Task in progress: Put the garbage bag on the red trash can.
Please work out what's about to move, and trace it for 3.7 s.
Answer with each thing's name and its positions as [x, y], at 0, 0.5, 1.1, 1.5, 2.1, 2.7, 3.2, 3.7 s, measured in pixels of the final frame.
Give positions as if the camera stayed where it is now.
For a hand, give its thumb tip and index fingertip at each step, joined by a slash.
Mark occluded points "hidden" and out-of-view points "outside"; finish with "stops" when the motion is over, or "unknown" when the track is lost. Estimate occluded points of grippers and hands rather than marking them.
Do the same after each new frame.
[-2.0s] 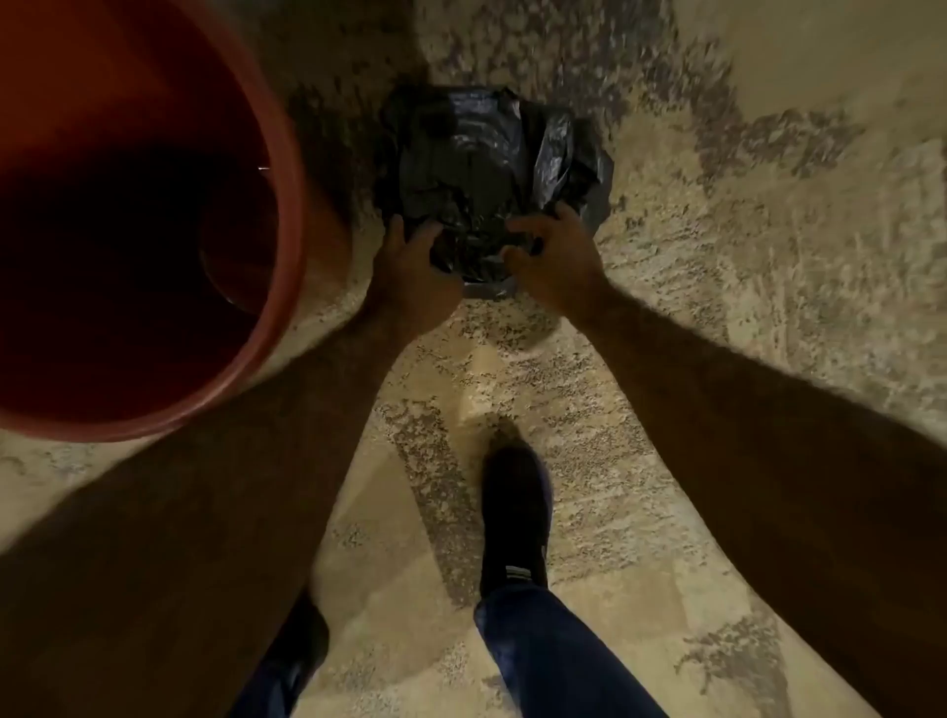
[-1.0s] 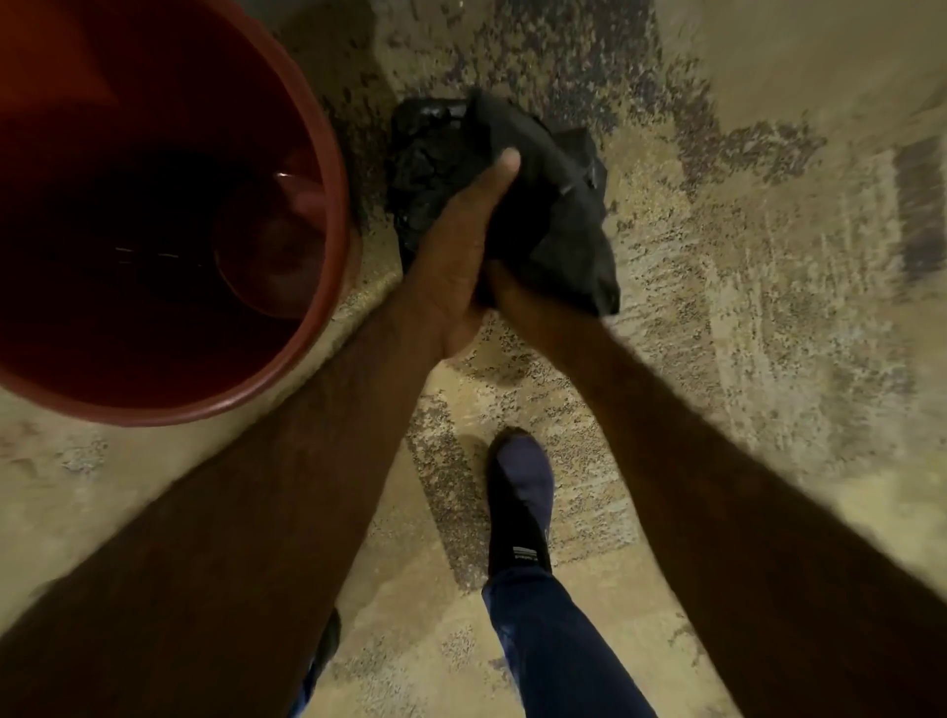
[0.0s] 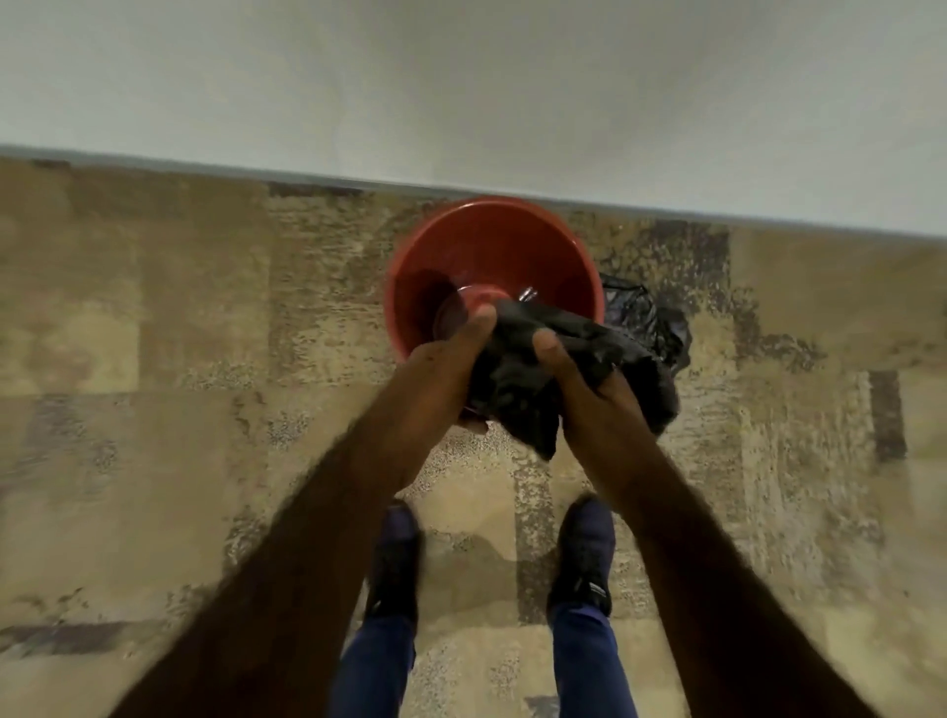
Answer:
black garbage bag: [562, 367] [454, 303] [472, 287] [509, 268] [560, 307] [564, 306] [555, 294] [511, 264]
left hand: [487, 309]/[526, 334] [449, 370]/[466, 352] [350, 258]/[370, 255] [364, 185]/[397, 200] [461, 293]/[435, 274] [534, 274]/[511, 223] unknown
right hand: [539, 332]/[506, 321] [452, 287]/[423, 311] [645, 264]/[652, 284] [702, 281]/[703, 276] [753, 296]/[742, 315] [667, 257]/[626, 288] [663, 248]/[671, 271] [638, 204]/[647, 223]

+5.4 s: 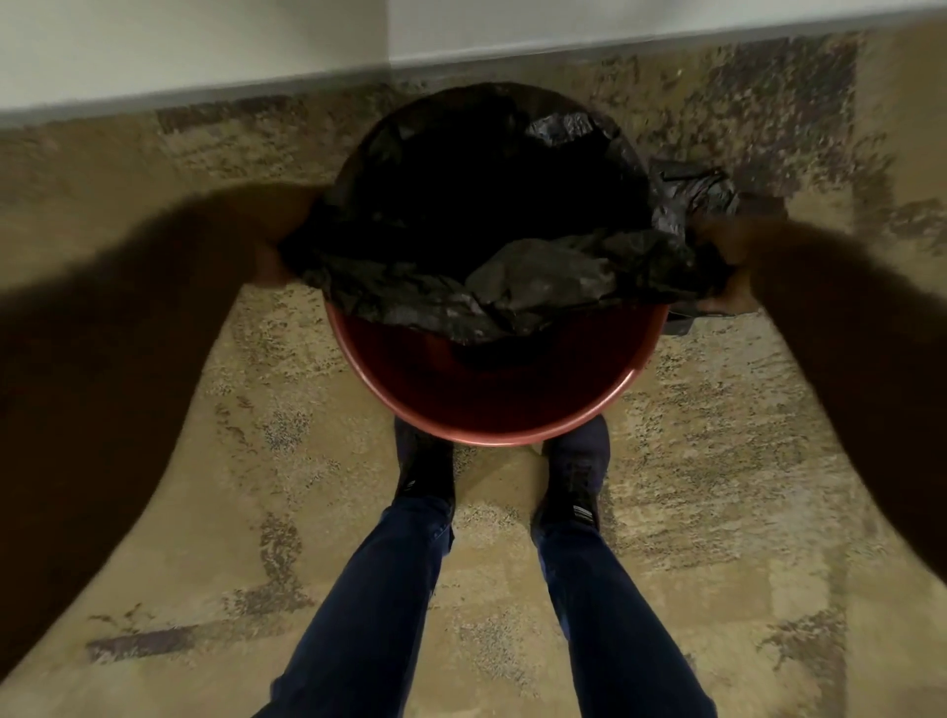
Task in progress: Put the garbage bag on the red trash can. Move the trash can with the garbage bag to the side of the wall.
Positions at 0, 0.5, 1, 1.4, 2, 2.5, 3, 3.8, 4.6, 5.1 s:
black garbage bag: [496, 219] [503, 250] [504, 254] [498, 264] [490, 260] [487, 256] [484, 252] [433, 292] outside outside
red trash can: [496, 281] [496, 281] [496, 281] [496, 281] [496, 281] [496, 281] [496, 281] [430, 313] outside outside
right hand: [671, 222]/[658, 235] [688, 286]/[665, 286] [674, 294]/[635, 294] [694, 314]/[611, 319] [640, 324]/[588, 318] unknown

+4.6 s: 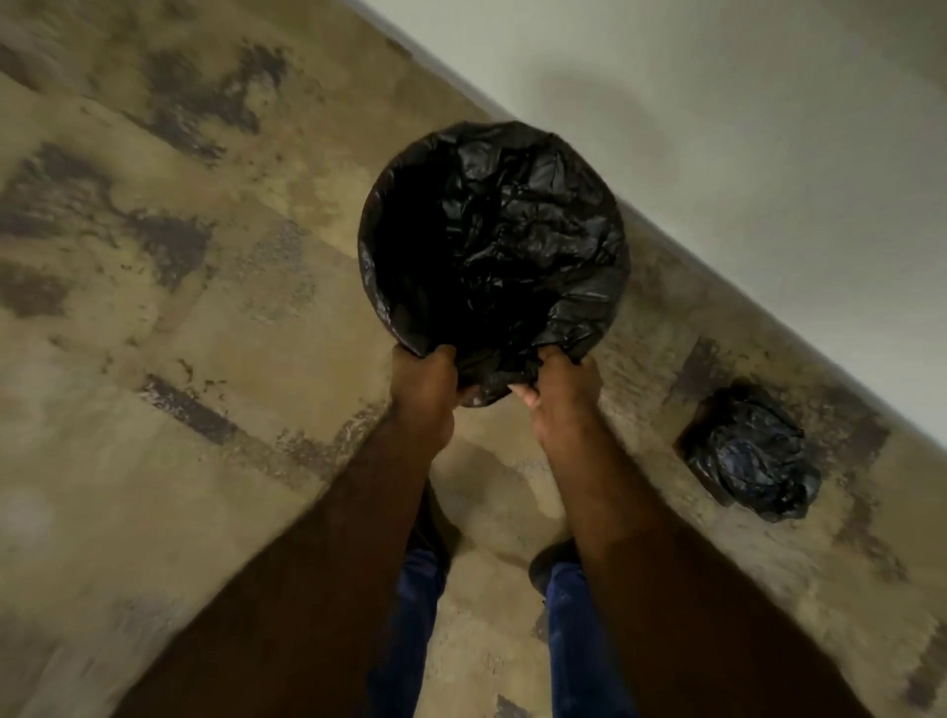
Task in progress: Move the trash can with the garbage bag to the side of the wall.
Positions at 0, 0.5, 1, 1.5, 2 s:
black garbage bag: [494, 258] [305, 126] outside outside outside
red trash can: [494, 261] [277, 111] outside outside outside
left hand: [447, 347]/[437, 325] [268, 237]/[259, 214] [170, 85]/[163, 76] outside outside
right hand: [538, 352]/[548, 343] [372, 225]/[380, 205] [263, 63]/[264, 35] outside outside

